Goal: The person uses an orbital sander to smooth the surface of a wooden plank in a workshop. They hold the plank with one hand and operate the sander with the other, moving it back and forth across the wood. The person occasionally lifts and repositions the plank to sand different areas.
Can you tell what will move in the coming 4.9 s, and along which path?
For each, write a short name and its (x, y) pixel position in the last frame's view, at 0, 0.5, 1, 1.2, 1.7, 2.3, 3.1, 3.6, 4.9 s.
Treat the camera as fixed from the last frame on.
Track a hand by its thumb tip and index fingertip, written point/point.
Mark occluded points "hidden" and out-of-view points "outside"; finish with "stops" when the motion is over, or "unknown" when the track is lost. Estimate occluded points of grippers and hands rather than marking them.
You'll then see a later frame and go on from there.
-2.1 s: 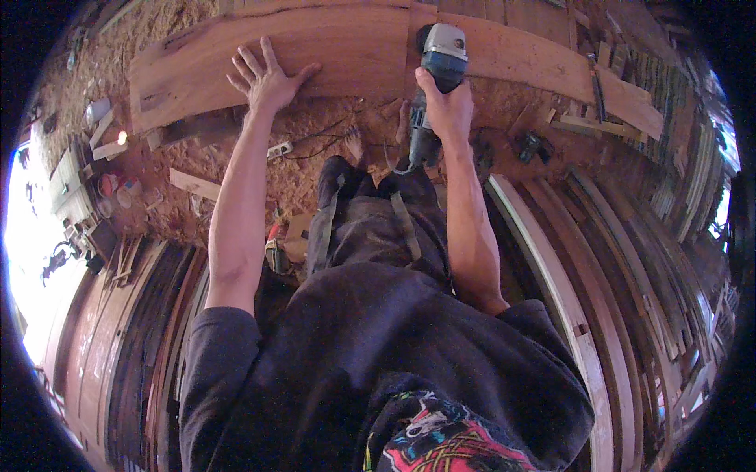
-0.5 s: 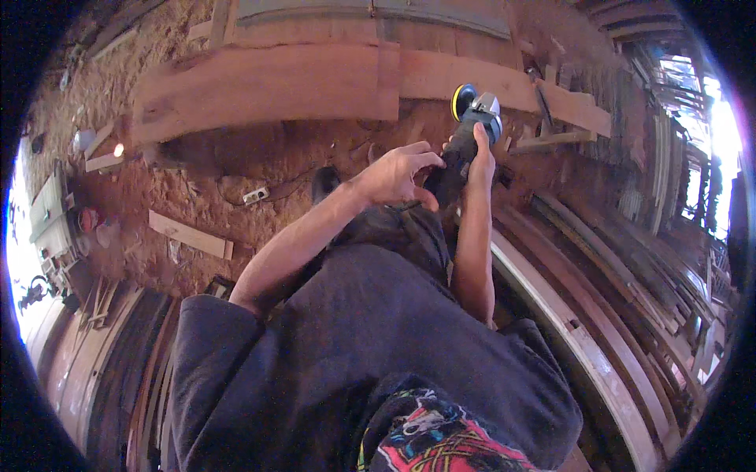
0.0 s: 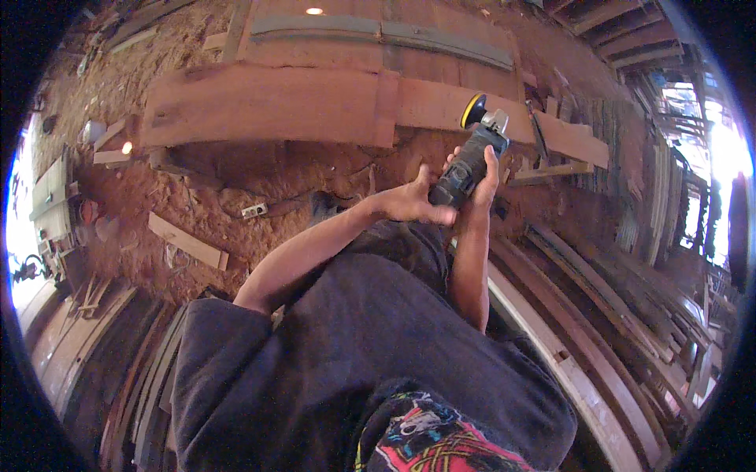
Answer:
teal and silver electric sander: (472, 156) (491, 125) (486, 110) (484, 114) (491, 116) stops
wide wooden plank with notched end: (272, 104) (272, 104) (272, 104) (272, 104) (272, 104) (274, 109) (273, 105) (259, 100) (91, 188)
left hand: (452, 217)/(447, 186) (470, 176)/(448, 151) (407, 153)/(387, 134) (334, 154)/(316, 150) (297, 147)/(301, 154) (294, 145)/(302, 149) (256, 133)/(268, 132) (191, 144)/(210, 120) (100, 245)/(102, 221)
right hand: (493, 149)/(468, 145) (478, 115)/(475, 123) (467, 117)/(477, 115) (467, 122)/(477, 117) (474, 124)/(493, 121) (480, 118)/(510, 112) (397, 83)/(402, 85) (409, 110)/(421, 94) (392, 49)/(380, 22)

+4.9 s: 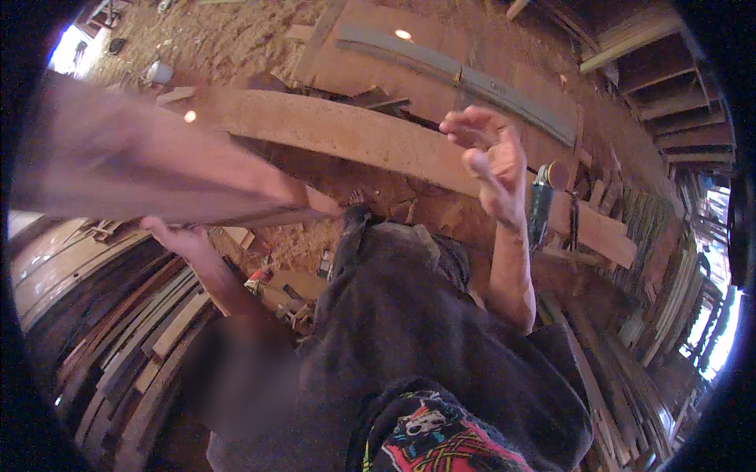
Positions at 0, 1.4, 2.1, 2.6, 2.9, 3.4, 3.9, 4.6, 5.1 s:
wide wooden plank with notched end: (148, 159) (401, 161) (388, 156) (392, 149) (375, 150) (348, 171) (332, 124) (335, 133) (335, 133)
left hand: (145, 219)/(151, 191) (379, 189)/(398, 152) (363, 139)/(402, 125) (369, 135)/(405, 126) (388, 171)/(405, 157) (420, 214)/(429, 192) (348, 167)/(357, 141) (457, 223)/(454, 196) (513, 268)/(502, 215)
right hand: (471, 156)/(468, 112) (505, 197)/(490, 184) (516, 185)/(486, 186) (518, 187)/(485, 185) (488, 202)/(473, 197) (493, 210)/(488, 198) (423, 164)/(428, 159) (519, 199)/(545, 202) (547, 223)/(528, 202)

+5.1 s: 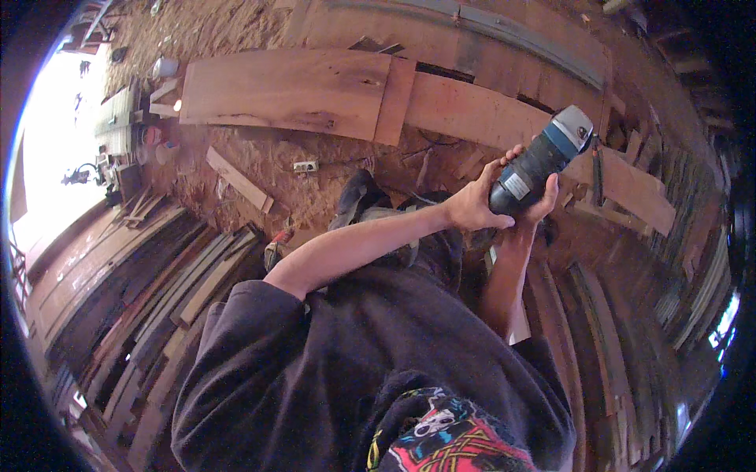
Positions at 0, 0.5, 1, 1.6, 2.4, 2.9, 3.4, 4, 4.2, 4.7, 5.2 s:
teal and silver electric sander: (541, 160) (454, 199) (418, 211) (409, 136) (398, 89) (395, 85) (404, 90) (391, 95) (391, 97) (397, 107) (399, 114)
wide wooden plank with notched end: (298, 91) (298, 91) (298, 91) (316, 86) (305, 89) stops
left hand: (509, 226)/(498, 159) (415, 247)/(435, 204) (367, 216)/(387, 169) (326, 69)/(301, 43) (323, 76)/(300, 49) stops
right hand: (553, 169)/(529, 142) (467, 187)/(470, 184) (420, 201)/(438, 197) (406, 127)/(430, 132) (397, 89)/(409, 100) (395, 88)/(407, 100) (406, 91)/(420, 102) (392, 96)/(417, 108) (390, 98)/(413, 110) (394, 106)/(421, 122) (395, 114)/(420, 126)

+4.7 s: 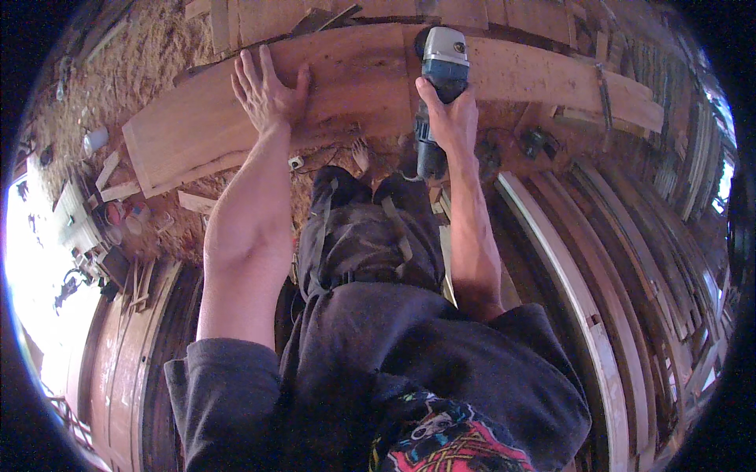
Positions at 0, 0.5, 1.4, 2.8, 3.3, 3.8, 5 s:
teal and silver electric sander: (441, 90) (442, 96) (441, 113) (444, 140) (434, 147) (436, 154) (464, 162)
right hand: (417, 83)/(442, 91) (417, 91)/(441, 95) (417, 109)/(443, 112) (419, 139)/(448, 137) (413, 148)/(444, 145) (414, 157)/(443, 154) (443, 159)/(466, 158)

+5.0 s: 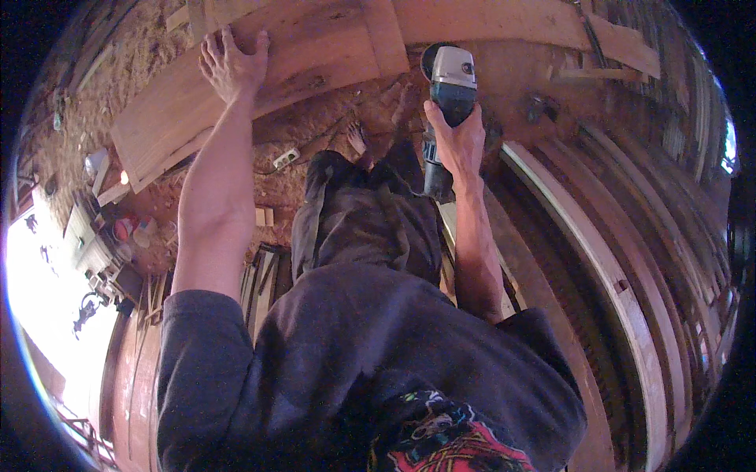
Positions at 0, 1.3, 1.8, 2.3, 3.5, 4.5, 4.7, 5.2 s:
teal and silver electric sander: (449, 109) (418, 86) (411, 47) (403, 17) (407, 47) (412, 64) (411, 64) (416, 78)
right hand: (424, 106)/(453, 106) (393, 89)/(422, 87) (386, 48)/(411, 48) (378, 11)/(393, 19) (385, 42)/(406, 45) (387, 61)/(414, 62) (387, 61)/(412, 62) (387, 77)/(418, 77)

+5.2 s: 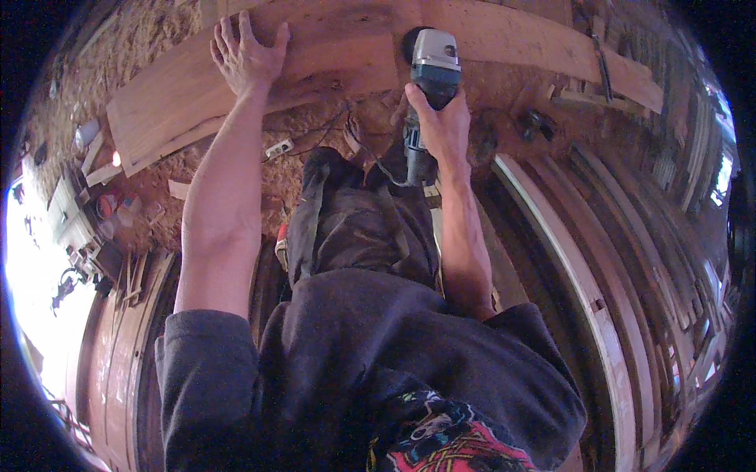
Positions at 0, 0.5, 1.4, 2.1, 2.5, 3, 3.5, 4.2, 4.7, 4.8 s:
teal and silver electric sander: (431, 93) (431, 105) (427, 123) (492, 160) (514, 188) (521, 191) stops
wide wooden plank with notched end: (260, 63) (260, 63) (260, 63) (260, 63) (262, 51) (260, 47) (266, 34) (265, 20) (287, 66) (284, 68)
right hand: (403, 90)/(432, 91) (408, 102)/(434, 102) (404, 122)/(432, 120) (487, 150)/(493, 145) (522, 179)/(521, 174) (529, 184)/(526, 177) (530, 188)/(526, 180) (534, 187)/(532, 181) (527, 190)/(524, 183) (528, 190)/(525, 184)

